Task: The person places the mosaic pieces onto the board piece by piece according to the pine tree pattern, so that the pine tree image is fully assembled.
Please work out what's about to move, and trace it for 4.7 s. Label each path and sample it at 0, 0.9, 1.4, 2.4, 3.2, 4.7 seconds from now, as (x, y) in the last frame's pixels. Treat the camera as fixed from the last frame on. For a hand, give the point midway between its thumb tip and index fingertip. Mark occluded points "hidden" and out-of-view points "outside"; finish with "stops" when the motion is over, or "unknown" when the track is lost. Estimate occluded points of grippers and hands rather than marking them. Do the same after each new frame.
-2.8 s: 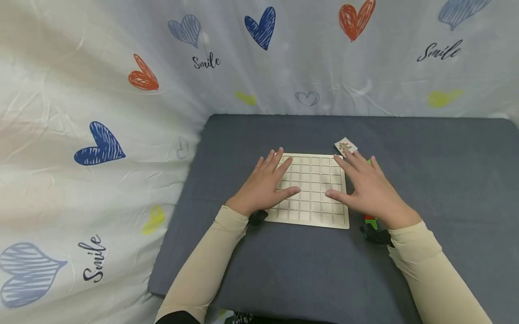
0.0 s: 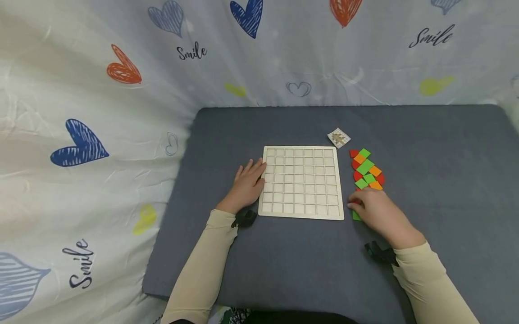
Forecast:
red triangle mosaic piece: hidden (323, 168) (306, 157) (298, 154) stops
right hand: (346, 206) (323, 172) (306, 158) (298, 155) (296, 158) (333, 159)

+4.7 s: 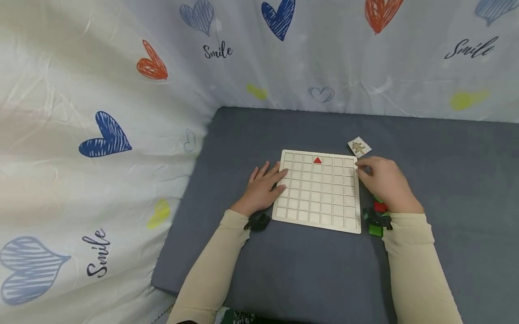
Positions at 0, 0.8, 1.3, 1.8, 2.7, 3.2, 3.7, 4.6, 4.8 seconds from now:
green square mosaic piece: (385, 181) (385, 181) (383, 182) (382, 183) (375, 179) (356, 177) (337, 173) (318, 170) (317, 170)
right hand: (354, 169) (378, 180) (381, 184) (382, 184) (373, 180) (354, 178) (336, 174) (317, 171) (316, 170)

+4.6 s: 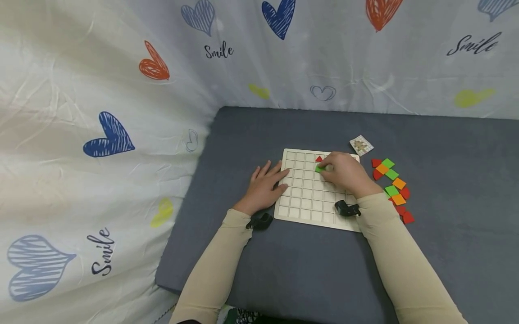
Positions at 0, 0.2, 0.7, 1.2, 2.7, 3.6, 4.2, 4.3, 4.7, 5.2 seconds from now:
red quarter-circle mosaic piece: (376, 163) (376, 163) (376, 163) (376, 163) (376, 163) (376, 163) (375, 163) (376, 163) (374, 165) (366, 165)
right hand: (319, 170) (317, 169) (317, 168) (318, 169) (351, 165) (374, 163) (374, 163) (373, 163) (372, 165) (363, 165)

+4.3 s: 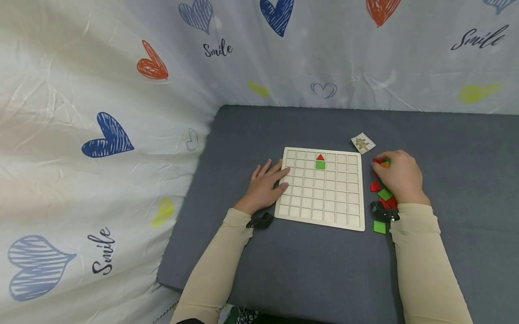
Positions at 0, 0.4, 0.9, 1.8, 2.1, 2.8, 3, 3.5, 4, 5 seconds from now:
red quarter-circle mosaic piece: (377, 161) (376, 163) (367, 164) (341, 168) (341, 168) (335, 168) (333, 167) stops
right hand: (375, 161) (374, 163) (365, 164) (338, 169) (338, 170) (333, 170) (331, 170) stops

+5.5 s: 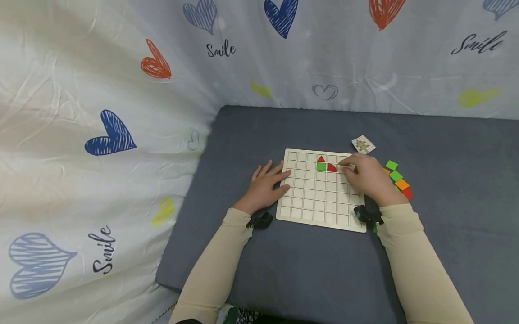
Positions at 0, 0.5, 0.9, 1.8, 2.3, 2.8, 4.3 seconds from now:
red quarter-circle mosaic piece: hidden hidden hidden (374, 187) (371, 185) (369, 181) (321, 165)
right hand: (339, 167) (358, 170) (366, 180) (370, 187) (366, 186) (363, 182) (317, 165)

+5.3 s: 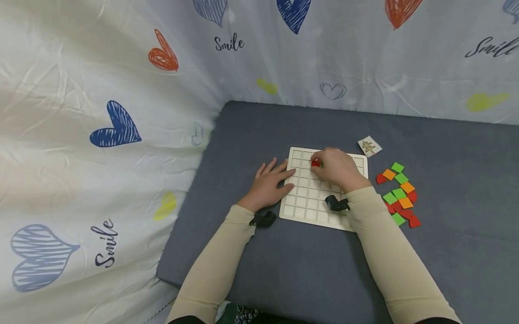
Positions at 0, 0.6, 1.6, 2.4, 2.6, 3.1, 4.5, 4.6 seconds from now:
right hand: (310, 165) (310, 166) (312, 167) (327, 166) (330, 166) (331, 169) (363, 171) (369, 172)

